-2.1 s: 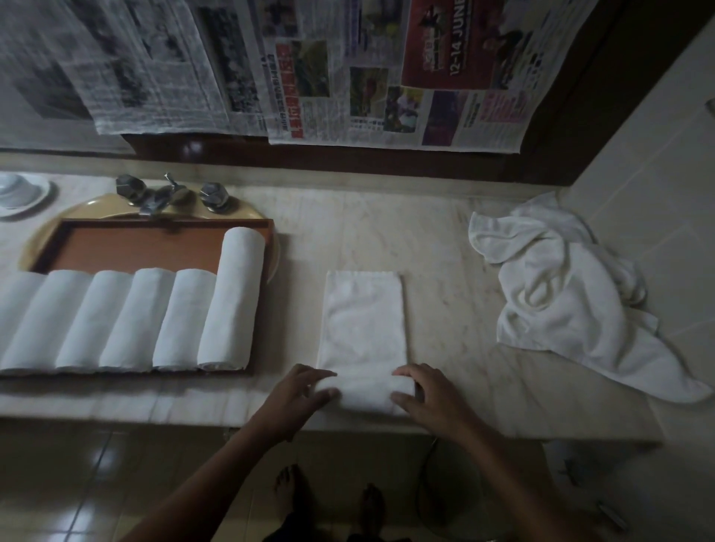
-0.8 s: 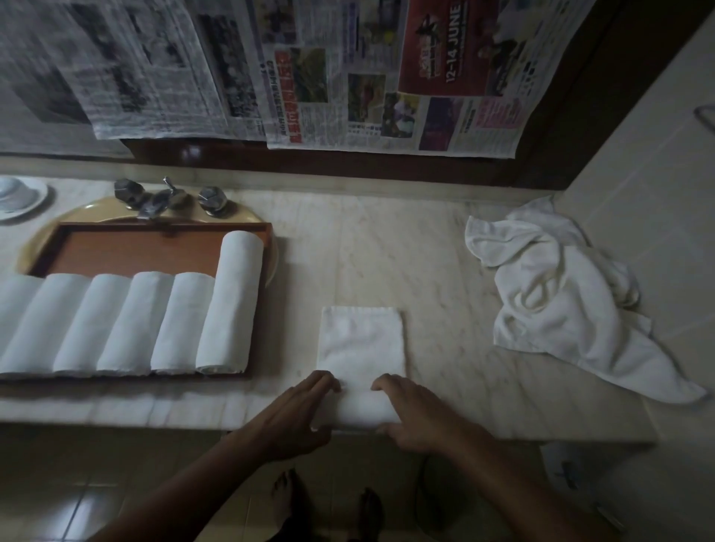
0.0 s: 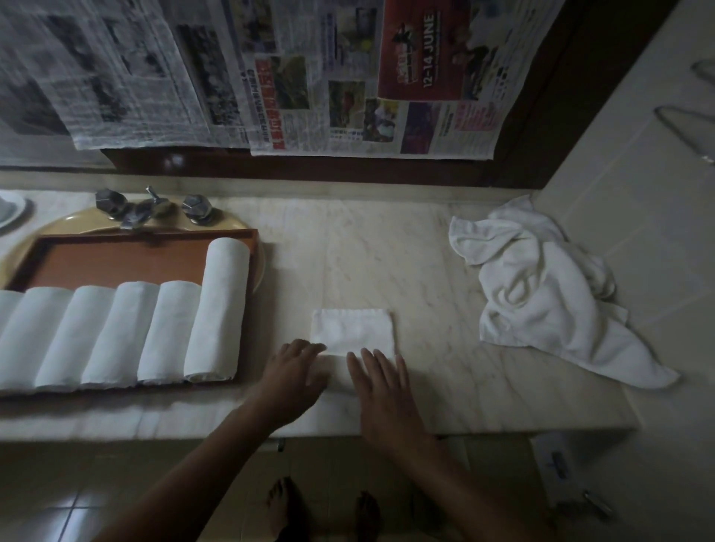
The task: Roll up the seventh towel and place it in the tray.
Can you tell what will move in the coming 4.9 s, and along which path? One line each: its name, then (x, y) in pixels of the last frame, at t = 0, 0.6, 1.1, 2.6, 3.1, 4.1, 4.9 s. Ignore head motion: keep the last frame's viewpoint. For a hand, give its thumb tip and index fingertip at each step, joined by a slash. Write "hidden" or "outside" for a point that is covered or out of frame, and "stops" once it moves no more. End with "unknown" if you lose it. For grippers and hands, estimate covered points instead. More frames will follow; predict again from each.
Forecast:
white hand towel: (350, 352) (351, 397) (345, 391) (263, 385) (58, 376) (50, 262) (32, 269)
left hand: (328, 374)/(325, 346) (336, 444)/(337, 385) (337, 414)/(331, 368) (219, 388)/(224, 374) (12, 363)/(32, 339) (9, 235)/(30, 251) (2, 268)/(17, 260)
right hand: (367, 409)/(356, 356) (371, 426)/(354, 380) (378, 445)/(355, 385) (294, 387)/(290, 348) (87, 362)/(133, 324) (76, 237)/(101, 251) (77, 263)/(97, 271)

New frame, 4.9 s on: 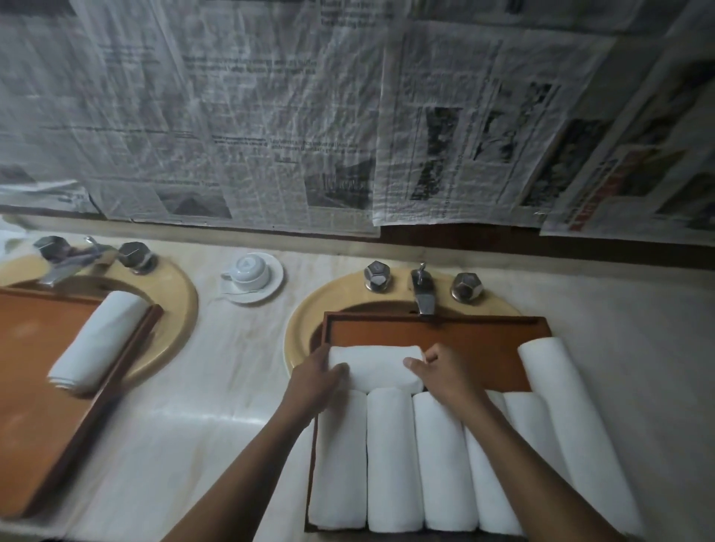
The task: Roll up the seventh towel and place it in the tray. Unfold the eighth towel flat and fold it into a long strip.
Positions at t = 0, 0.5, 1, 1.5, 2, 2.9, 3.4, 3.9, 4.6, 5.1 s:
left hand: (344, 364)/(344, 351) (337, 367)/(336, 362) (332, 385)/(327, 358) (409, 444)/(388, 393) (535, 433)/(523, 405) outside outside outside outside outside
right hand: (404, 358)/(423, 369) (411, 358)/(417, 370) (426, 386)/(420, 375) (437, 418)/(428, 386) (605, 453)/(593, 426) outside outside outside outside outside

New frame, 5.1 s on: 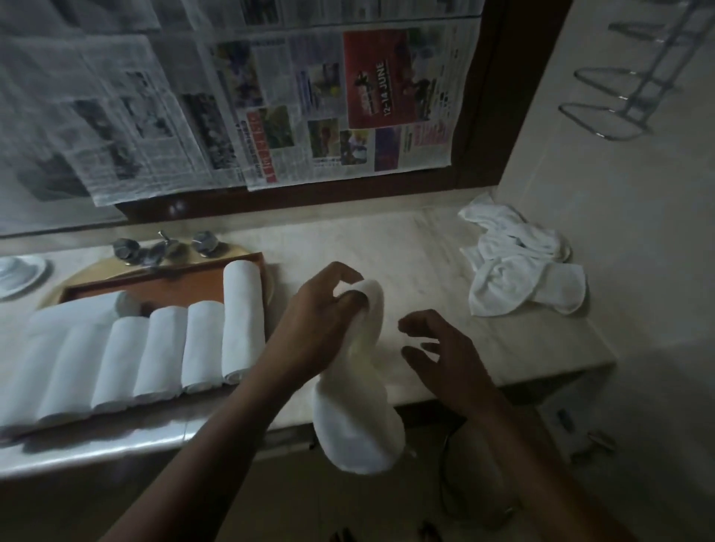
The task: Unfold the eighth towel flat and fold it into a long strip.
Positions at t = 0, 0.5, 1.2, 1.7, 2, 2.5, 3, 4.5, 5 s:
white hand towel with small label: (355, 391) (377, 370) (440, 342) (438, 389) (438, 372) (441, 377) (425, 367) (426, 376) (373, 414)
left hand: (361, 287)/(366, 286) (365, 310)/(358, 329) (390, 389)/(374, 388) (444, 326)/(442, 335) (379, 348)/(372, 345) (423, 299)/(417, 306) (384, 356)/(371, 368) (406, 316)/(413, 323) (330, 354)/(349, 363)
right hand: (402, 349)/(400, 325) (457, 318)/(459, 318) (526, 204)/(512, 214) (471, 363)/(455, 311) (480, 293)/(482, 300) (464, 359)/(451, 327) (495, 262)/(496, 271) (444, 335)/(432, 279) (430, 374)/(436, 385)

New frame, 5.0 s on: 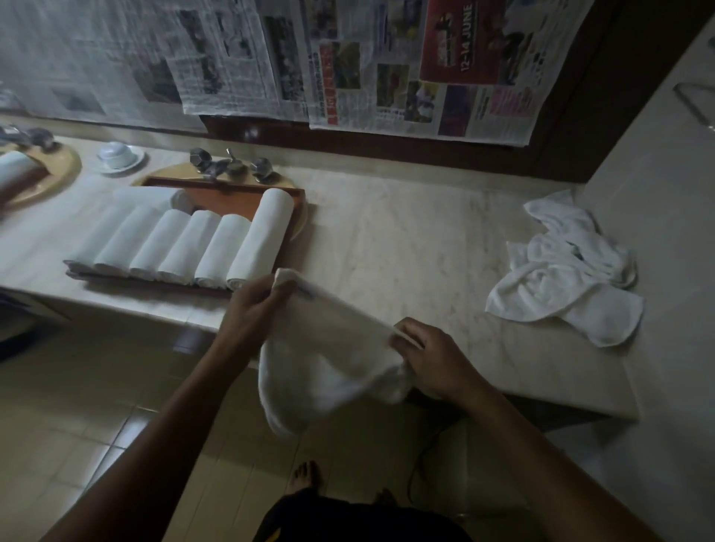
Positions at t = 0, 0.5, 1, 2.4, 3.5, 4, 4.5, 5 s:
white hand towel with small label: (326, 352) (357, 394) (386, 306) (391, 245) (392, 267) (388, 275) stops
left hand: (291, 277)/(308, 293) (273, 345)/(287, 346) (312, 215)/(320, 222) (380, 192)/(378, 181) (348, 241)/(341, 222) (333, 284)/(328, 263) (347, 324)/(346, 297) (354, 313)/(352, 294)
right hand: (386, 334)/(391, 348) (421, 400)/(437, 402) (474, 243)/(486, 260) (417, 199)/(425, 192) (467, 244)/(481, 240) (454, 291)/(465, 277) (423, 328)/(431, 303) (426, 311)/(432, 302)

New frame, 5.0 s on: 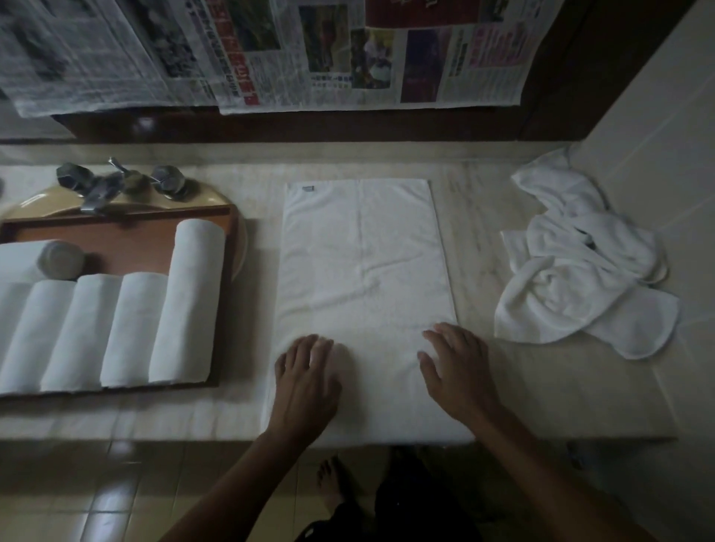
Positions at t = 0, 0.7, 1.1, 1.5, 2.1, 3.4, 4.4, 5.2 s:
white hand towel with small label: (364, 313) (361, 306) (374, 297) (370, 301) (372, 289) (339, 297) (345, 290) (338, 299)
left hand: (336, 378)/(327, 346) (447, 291)/(434, 275) (469, 292)/(445, 279) (462, 297)/(443, 282) (442, 250)/(440, 258) (303, 277)/(300, 284) (303, 228)/(304, 232) (303, 285)/(298, 297)
right hand: (424, 355)/(429, 336) (428, 184)/(431, 177) (447, 169)/(446, 169) (428, 194)/(440, 191) (424, 157)/(417, 151) (321, 182)/(330, 180) (361, 179)/(373, 175) (325, 214)/(314, 200)

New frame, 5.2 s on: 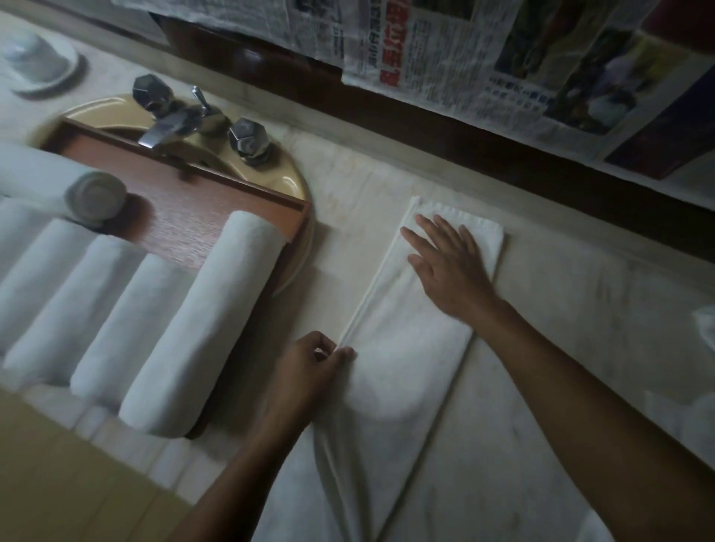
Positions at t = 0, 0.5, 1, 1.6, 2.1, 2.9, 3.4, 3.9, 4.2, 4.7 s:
white hand towel with small label: (385, 380) (390, 385) (383, 388) (377, 414) (378, 394) (362, 426) (350, 457) (353, 448) (369, 430) (390, 382)
left hand: (350, 348)/(338, 361) (367, 371)/(360, 378) (320, 399)/(305, 415) (329, 475)/(330, 477) (283, 466)/(269, 484) outside outside outside outside (397, 426)/(393, 370)
right hand: (414, 255)/(409, 229) (389, 305)/(378, 284) (392, 304)/(379, 283) (370, 375)/(350, 354) (375, 375)/(350, 351) (336, 436)/(313, 403) (309, 499)/(290, 456) (300, 507)/(287, 456) (345, 445)/(328, 416) (396, 317)/(387, 287)

